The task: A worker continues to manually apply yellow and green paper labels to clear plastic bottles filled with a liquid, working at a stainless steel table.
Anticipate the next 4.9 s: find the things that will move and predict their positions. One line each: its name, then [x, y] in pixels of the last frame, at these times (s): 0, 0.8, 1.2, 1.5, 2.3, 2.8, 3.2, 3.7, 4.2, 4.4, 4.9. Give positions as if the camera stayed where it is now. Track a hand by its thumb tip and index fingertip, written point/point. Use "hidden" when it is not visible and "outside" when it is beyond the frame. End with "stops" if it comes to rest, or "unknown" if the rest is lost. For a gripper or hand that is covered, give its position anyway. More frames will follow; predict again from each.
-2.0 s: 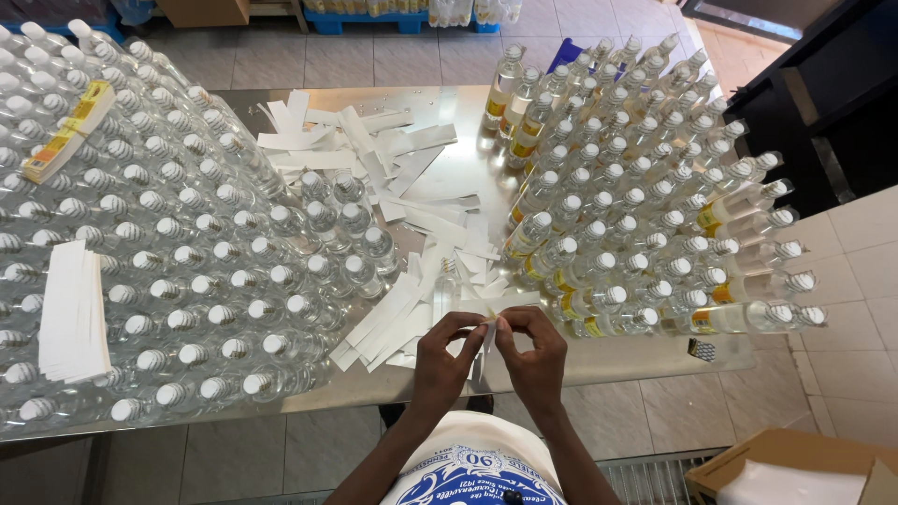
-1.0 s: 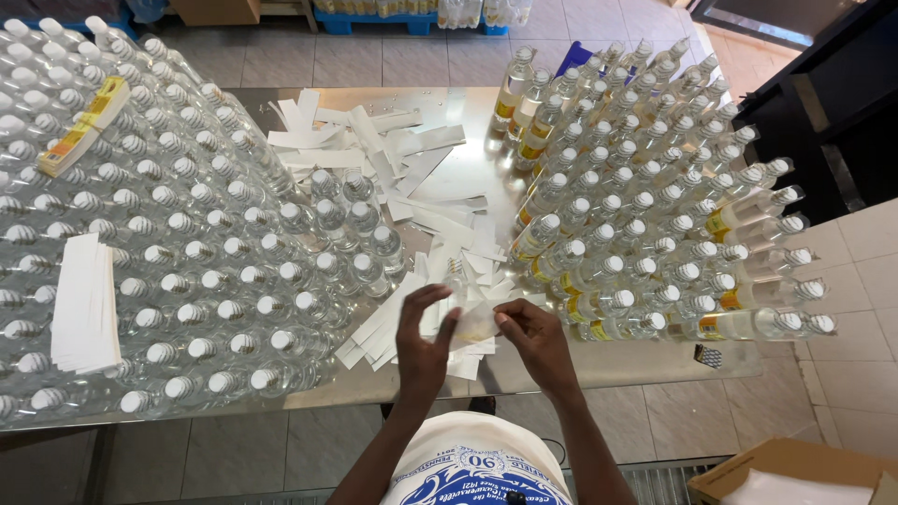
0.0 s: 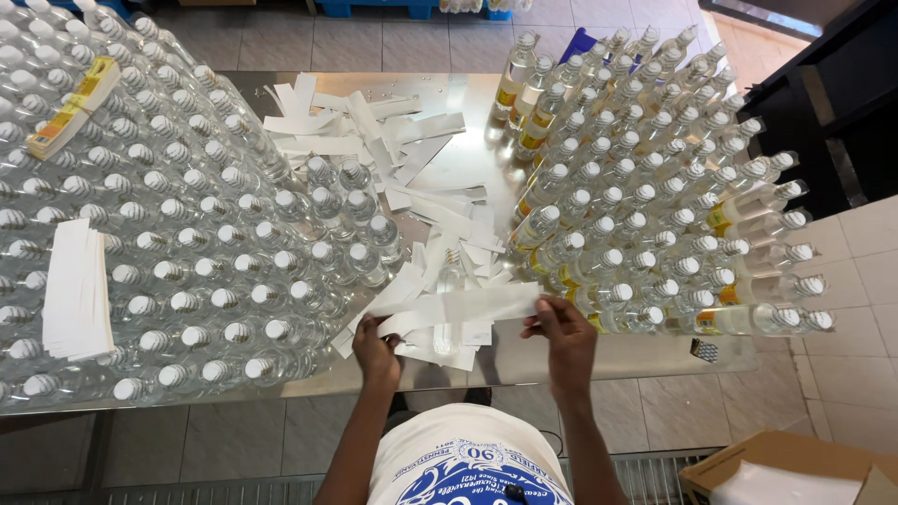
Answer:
yellow and green label: [414, 317] [461, 320] [453, 298] [469, 308] [450, 302] [447, 312] [447, 317] [448, 322] stops
left hand: [369, 316]/[378, 316] [473, 316]/[449, 295] [453, 319]/[440, 295] [469, 336]/[463, 307] [457, 305]/[450, 310] [443, 314]/[440, 314] [450, 323]/[445, 319] [445, 326]/[430, 323] stops
right hand: [541, 305]/[536, 301] [526, 302]/[516, 297] [527, 295]/[519, 285] [485, 311]/[484, 308] [487, 301]/[493, 297] [465, 331]/[456, 326] [473, 324]/[457, 335] [455, 324]/[464, 331] stops

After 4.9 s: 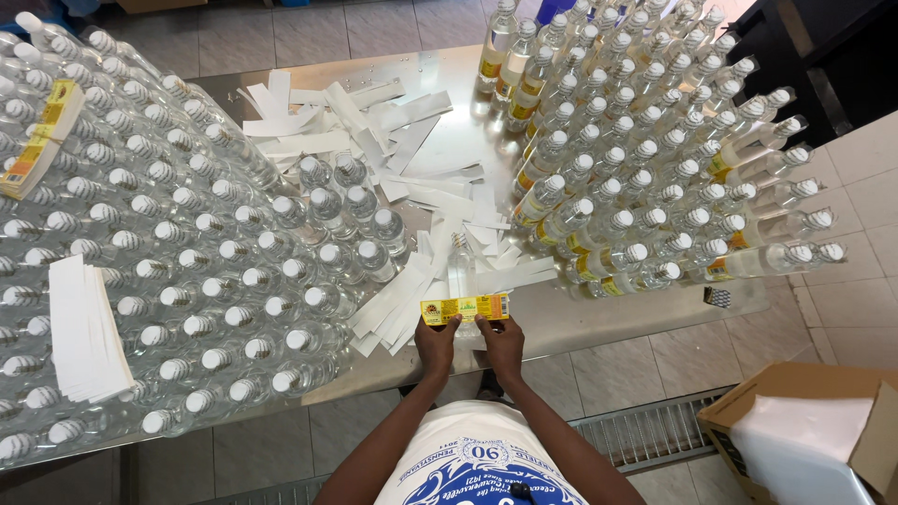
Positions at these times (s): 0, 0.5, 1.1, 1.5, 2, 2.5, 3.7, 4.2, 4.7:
clear plastic bottle with white cap: [462, 283] [462, 283] [467, 275] [493, 249] [505, 279] [487, 296] [652, 329] [668, 279] [660, 280]
yellow and green label: [464, 309] [463, 307] [473, 300] [498, 288] [548, 313] [554, 285] [638, 326] [645, 289] [611, 288]
left hand: [460, 312]/[446, 316] [463, 314]/[444, 312] [459, 311]/[442, 307] [469, 303]/[432, 276] [515, 325]/[489, 279] [522, 307]/[492, 265] [597, 364]/[598, 314] [459, 342]/[455, 322] [107, 372]/[77, 370]
right hand: [476, 312]/[485, 318] [471, 313]/[491, 308] [480, 307]/[482, 293] [495, 300]/[505, 270] [514, 329]/[529, 275] [507, 326]/[521, 308] [620, 336]/[646, 322] [632, 293]/[651, 292] [525, 302]/[527, 292]

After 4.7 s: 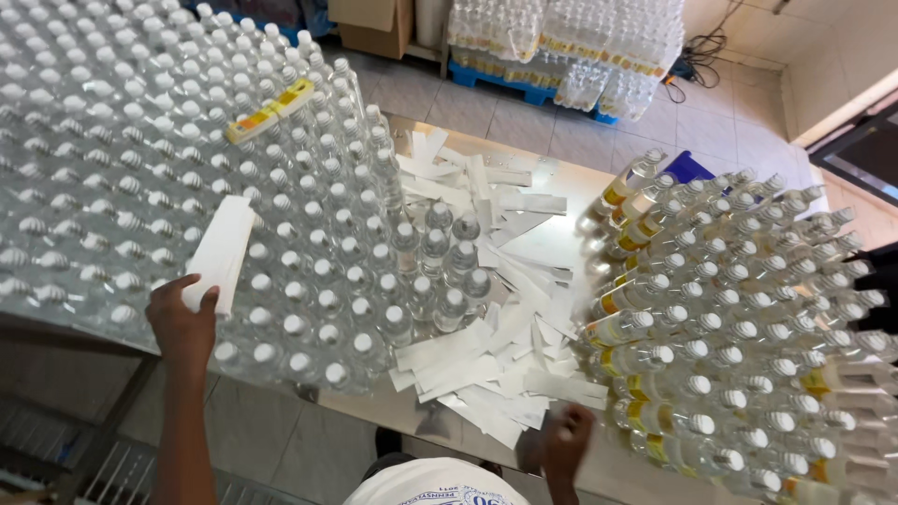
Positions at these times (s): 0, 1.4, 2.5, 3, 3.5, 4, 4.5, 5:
yellow and green label: [220, 254] [472, 333] [567, 376] [551, 381] [531, 384] [539, 398] [536, 401] [538, 387]
white backing paper strip: [220, 254] [470, 331] [576, 377] [559, 380] [537, 384] [546, 394] [538, 400] [541, 386]
left hand: [214, 290]/[198, 277] [437, 324]/[426, 297] [563, 401]/[555, 355] [533, 381]/[525, 365] [527, 378]/[529, 369] [541, 392]/[545, 383] [512, 351]/[522, 343] [512, 353]/[513, 338]
right hand: [562, 415]/[569, 407] [547, 345]/[563, 338] [594, 372]/[600, 365] [552, 392]/[578, 376] [527, 397]/[535, 374] [561, 393]/[552, 377] [578, 415]/[575, 406] [570, 380]/[562, 377]

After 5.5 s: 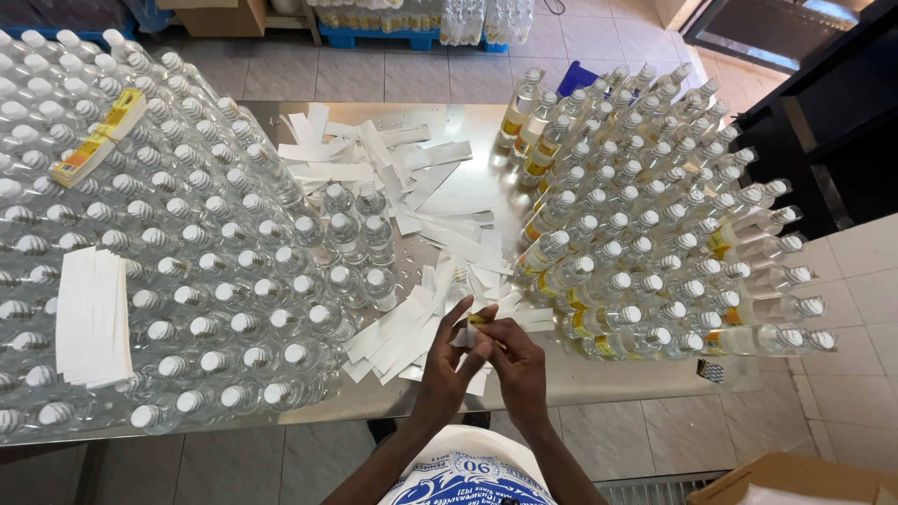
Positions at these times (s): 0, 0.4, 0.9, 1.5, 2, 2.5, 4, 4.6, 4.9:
yellow and green label: [477, 325] [485, 337] [427, 327] [500, 320] [454, 319] [426, 318] [458, 343] stops
white backing paper strip: [473, 334] [478, 341] [498, 325] [518, 321] hidden hidden hidden hidden hidden
left hand: [486, 344]/[472, 298] [461, 331]/[489, 320] [388, 322]/[400, 317] [471, 375]/[450, 336] [421, 350]/[439, 333] [430, 325]/[427, 319] [451, 346]/[435, 347] stops
right hand: [479, 340]/[472, 328] [472, 347]/[465, 338] [548, 336]/[544, 330] [495, 342]/[494, 338] [421, 370]/[419, 356] [452, 363]/[450, 370] [470, 351]/[476, 359] stops

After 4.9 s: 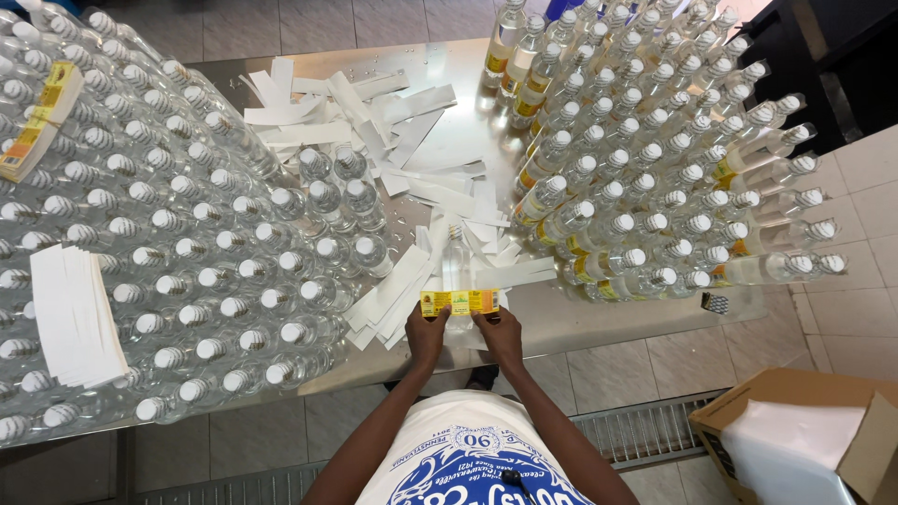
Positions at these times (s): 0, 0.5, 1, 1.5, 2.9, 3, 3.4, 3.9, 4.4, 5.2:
clear plastic bottle with white cap: [457, 276] [457, 275] [459, 262] [478, 224] [521, 316] [547, 316] [615, 332] [645, 308] stops
clear plastic bottle with white cap: [373, 258] [373, 258] [373, 258] [373, 258] [373, 258] [373, 258] [373, 258] [373, 258] [373, 258] [449, 241]
yellow and green label: [460, 302] [452, 301] [456, 292] [494, 270] [511, 340] [526, 341] [594, 333] [621, 309] stops
yellow label with white backing: hidden hidden hidden hidden hidden hidden hidden hidden [70, 318] [21, 303]
left hand: [450, 305]/[438, 310] [455, 303]/[438, 306] [461, 298]/[442, 292] [489, 311]/[454, 262] [535, 340]/[512, 287] [550, 346]/[537, 295] [540, 361]/[538, 317] [448, 354]/[454, 329] [83, 367]/[67, 360] [49, 340]/[20, 337]
right hand: [471, 309]/[481, 313] [457, 309]/[485, 301] [464, 304]/[487, 289] [482, 294]/[516, 253] [497, 341]/[531, 296] [510, 343]/[547, 305] [596, 341]/[632, 328] [610, 316]/[660, 325] [401, 298]/[417, 254] [428, 255]/[468, 244]

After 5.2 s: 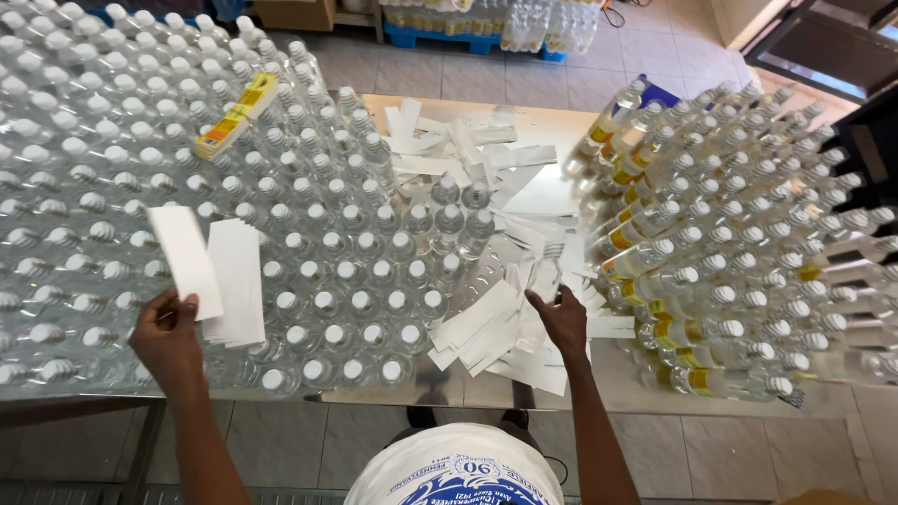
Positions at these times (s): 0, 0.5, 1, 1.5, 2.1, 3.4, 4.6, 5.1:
clear plastic bottle with white cap: [546, 281] [539, 315] [610, 304] stops
yellow label with white backing: [187, 261] [434, 249] [606, 328] [623, 335] [597, 366] [612, 335] [600, 342] [611, 329]
left hand: [198, 298]/[176, 290] [430, 308]/[418, 287] [576, 327]/[568, 299] [611, 333]/[601, 316] [610, 333]/[594, 305] [613, 331]/[606, 320] [602, 317]/[587, 293] [623, 331]/[617, 304]
right hand: [525, 290]/[557, 288] [522, 315]/[552, 312] [572, 355]/[586, 325] [616, 345]/[631, 315] [624, 330]/[615, 332] [623, 332]/[616, 317] [617, 328]/[608, 327] [616, 326]/[606, 322]

